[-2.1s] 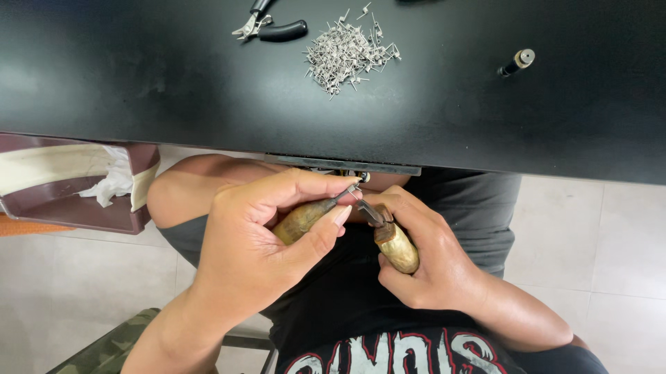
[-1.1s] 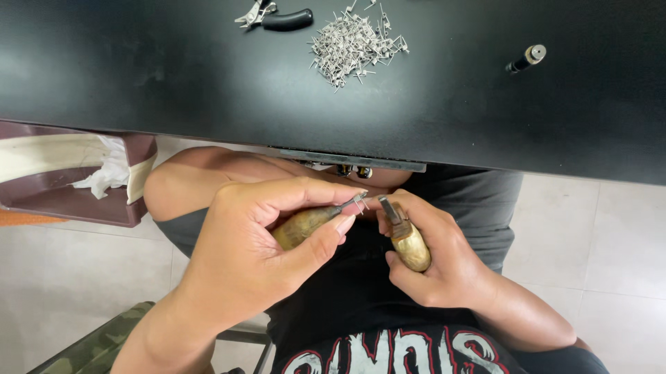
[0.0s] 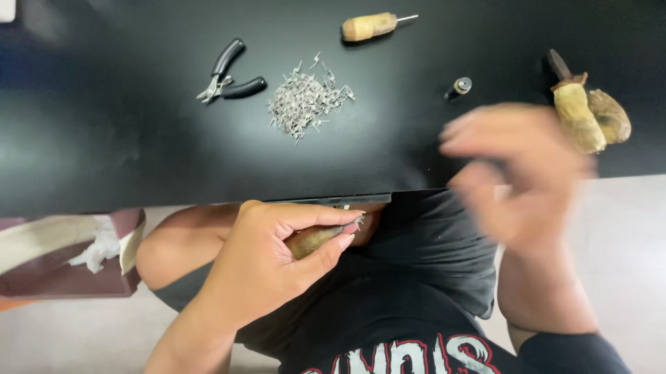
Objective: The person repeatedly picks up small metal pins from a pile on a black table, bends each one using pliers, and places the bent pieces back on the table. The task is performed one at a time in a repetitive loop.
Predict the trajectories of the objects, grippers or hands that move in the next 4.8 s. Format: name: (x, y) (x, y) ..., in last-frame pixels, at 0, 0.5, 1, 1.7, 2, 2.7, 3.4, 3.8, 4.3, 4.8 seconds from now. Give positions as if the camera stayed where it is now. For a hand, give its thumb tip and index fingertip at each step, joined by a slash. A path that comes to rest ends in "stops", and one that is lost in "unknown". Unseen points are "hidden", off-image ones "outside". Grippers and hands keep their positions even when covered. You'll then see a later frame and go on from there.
awl with tape-wrapped handle: (312, 240) (305, 225) (168, 133) (175, 105) (146, 96) (138, 120) (145, 126) stops
pile of small metal pins: (305, 102) (305, 102) (305, 102) (305, 102) (305, 102) (286, 106) (269, 112) (282, 109) (298, 106) (305, 98)
small two-legged metal pin: (359, 220) (344, 210) (378, 137) (421, 46) stops
left hand: (349, 239)/(358, 219) (338, 223)/(319, 192) (199, 119)/(201, 139) (174, 114)/(210, 136) (150, 101)/(181, 116) (146, 115)/(174, 112) (151, 119)/(177, 115) stops
right hand: (461, 164)/(453, 150) (344, 207)/(345, 199) (442, 16)/(449, 23) (436, 25)/(435, 20) (472, 50)/(466, 58) (262, 135)/(278, 60) (261, 120)/(265, 100) (270, 104)/(278, 105) (286, 106)/(293, 89) (287, 102)/(302, 82)

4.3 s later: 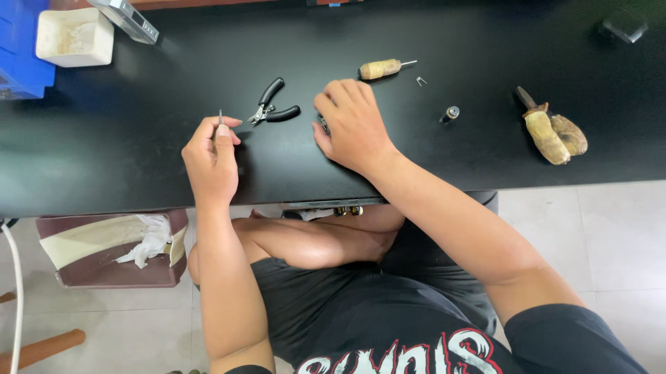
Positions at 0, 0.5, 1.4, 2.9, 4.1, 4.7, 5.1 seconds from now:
pliers with tape-wrapped handles: (549, 133) (549, 133) (549, 133) (608, 151) (328, 109) (370, 144) (377, 203)
black-handled wire cutters: (271, 108) (271, 108) (271, 108) (271, 108) (276, 101) (227, 111) (227, 111)
awl with tape-wrapped handle: (219, 133) (219, 133) (385, 180) (545, 77) hidden (275, 163) (307, 258)
pile of small metal pins: (326, 125) (331, 119) (352, 122) stops
left hand: (219, 128)/(237, 127) (221, 128)/(239, 126) (387, 195)/(378, 165) (211, 116)/(218, 99) (290, 115)/(282, 104) (263, 145)/(284, 138) (306, 212)/(321, 186)
right hand: (316, 124)/(324, 111) (318, 121)/(331, 106) (387, 178)/(379, 172) (595, 125)/(606, 130) (321, 122)/(336, 116) (325, 144)/(325, 128) (337, 204)/(339, 199)

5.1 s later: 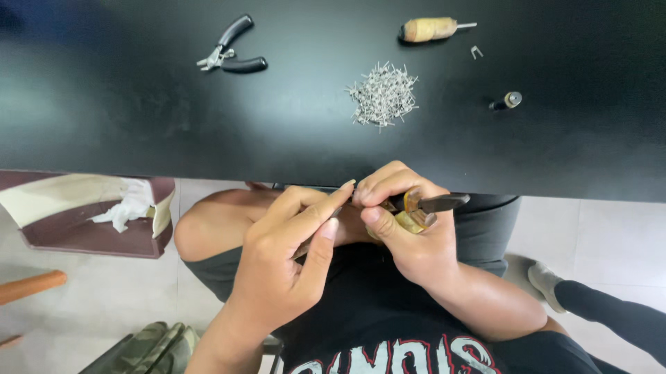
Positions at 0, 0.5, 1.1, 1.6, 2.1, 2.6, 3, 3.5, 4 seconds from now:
pliers with tape-wrapped handles: (414, 213) (421, 231) (386, 252) (378, 247) (385, 245) (387, 250) (394, 250) (385, 250) (419, 246)
awl with tape-wrapped handle: (308, 243) (324, 253) (304, 215) (309, 231) (305, 233) (299, 226) (300, 251) (298, 243) (314, 231)
small two-legged metal pin: (356, 199) (371, 223) (338, 190) (346, 204) (347, 205) (343, 204) (348, 209) (343, 223) (330, 222)
left hand: (328, 219)/(348, 186) (367, 245)/(367, 212) (335, 209)/(340, 184) (344, 228)/(343, 197) (340, 223)/(344, 202) (336, 217)/(340, 197) (334, 219)/(344, 202) (332, 240)/(341, 221) (322, 228)/(324, 221)
right hand: (367, 211)/(369, 204) (369, 228)/(384, 214) (379, 265)/(356, 233) (381, 262)/(354, 218) (390, 259)/(356, 211) (394, 268)/(358, 223) (398, 271)/(353, 242) (390, 265)/(345, 240) (402, 240)/(383, 209)

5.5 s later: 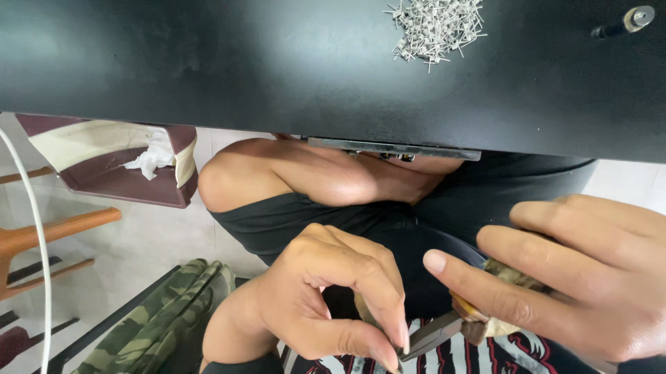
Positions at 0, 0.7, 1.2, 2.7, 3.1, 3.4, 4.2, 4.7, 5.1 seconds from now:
pliers with tape-wrapped handles: (489, 312) (500, 231) (446, 188) (432, 226) (432, 234) (433, 239) (456, 263) (441, 258) (430, 261)
awl with tape-wrapped handle: (370, 314) (323, 212) (326, 170) (314, 197) (314, 197) (314, 202) (333, 277) (332, 240) (339, 240)
small two-legged metal pin: (401, 356) (387, 242) (389, 132) (387, 169) (387, 177) (387, 184) (411, 250) (415, 217) (415, 212)
left hand: (397, 364)/(401, 336) (382, 211)/(383, 195) (377, 149)/(378, 129) (375, 164)/(384, 166) (377, 165)/(368, 181) (380, 168)/(368, 184) (407, 250)/(413, 248) (410, 211)/(395, 224) (413, 205)/(394, 219)
right hand: (462, 297)/(437, 261) (482, 214)/(465, 176) (437, 198)/(409, 157) (417, 244)/(380, 200) (419, 253)/(378, 210) (421, 262)/(378, 215) (434, 260)/(402, 231) (422, 260)/(409, 218) (410, 258)/(397, 216)

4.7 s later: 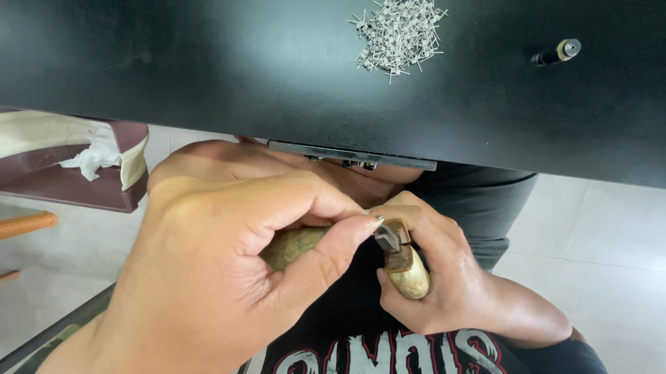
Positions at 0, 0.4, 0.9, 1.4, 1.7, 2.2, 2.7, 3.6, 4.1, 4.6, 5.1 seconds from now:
pliers with tape-wrapped handles: (403, 264) (392, 268) (405, 266) (397, 271) (585, 170) (664, 136) stops
black-handled wire cutters: outside outside outside outside outside outside outside (402, 269) (408, 252) (410, 227) (380, 185)
awl with tape-wrapped handle: (293, 246) (300, 246) (299, 239) (306, 226) (290, 209) (253, 205) (255, 208) (334, 214) (341, 207) (350, 196) (337, 156)
small two-legged metal pin: (378, 223) (378, 219) (392, 218) (377, 225) (365, 211) (322, 209) (274, 207) (352, 208) (358, 205) (367, 195) (351, 156)
left hand: (372, 217)/(358, 230) (375, 211)/(357, 225) (350, 209)/(335, 228) (360, 201)/(348, 231) (367, 194)/(350, 231) (318, 197)/(314, 215) (255, 208)/(263, 212) (325, 217)/(336, 203) (335, 214)/(343, 193) (343, 204)/(349, 183) (330, 160)/(335, 158)
right hand: (385, 267)/(373, 225) (373, 265)/(361, 223) (385, 272)/(377, 232) (379, 274)/(369, 232) (549, 173)/(594, 157) (341, 73)/(313, 0) outside (401, 288)/(320, 141) (397, 275)/(327, 138) (398, 255)/(338, 131) (373, 209)/(332, 116)

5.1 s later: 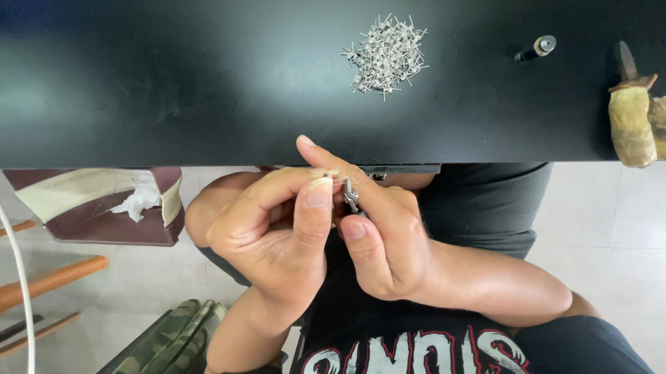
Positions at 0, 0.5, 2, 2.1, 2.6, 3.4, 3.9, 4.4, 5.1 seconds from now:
black-handled wire cutters: (353, 201) (393, 170) (488, 99) (548, 84) stops
awl with tape-wrapped handle: (325, 181) (303, 174) (295, 99) (257, 102) (231, 93) (217, 87) (221, 90) (222, 91) (243, 119)
small two-legged metal pin: (336, 179) (358, 143) (344, 116) (344, 116) (332, 115) (290, 56) stops
small two-legged metal pin: hidden hidden hidden hidden hidden hidden hidden (408, 45) (403, 74)
left hand: (318, 185)/(325, 182) (341, 141)/(344, 145) (315, 99)/(304, 86) (273, 74)/(290, 75) (242, 74)/(274, 90) (224, 72)/(257, 95) (232, 72)/(264, 91) (231, 74)/(261, 95) (259, 103)/(296, 102)
right hand: (355, 220)/(318, 148) (399, 186)/(355, 125) (473, 94)/(482, 85) (438, 115)/(452, 102) (332, 117)/(334, 111) (417, 59)/(420, 40) (414, 56)/(417, 50) (413, 43)/(417, 47) (405, 60)/(415, 58)

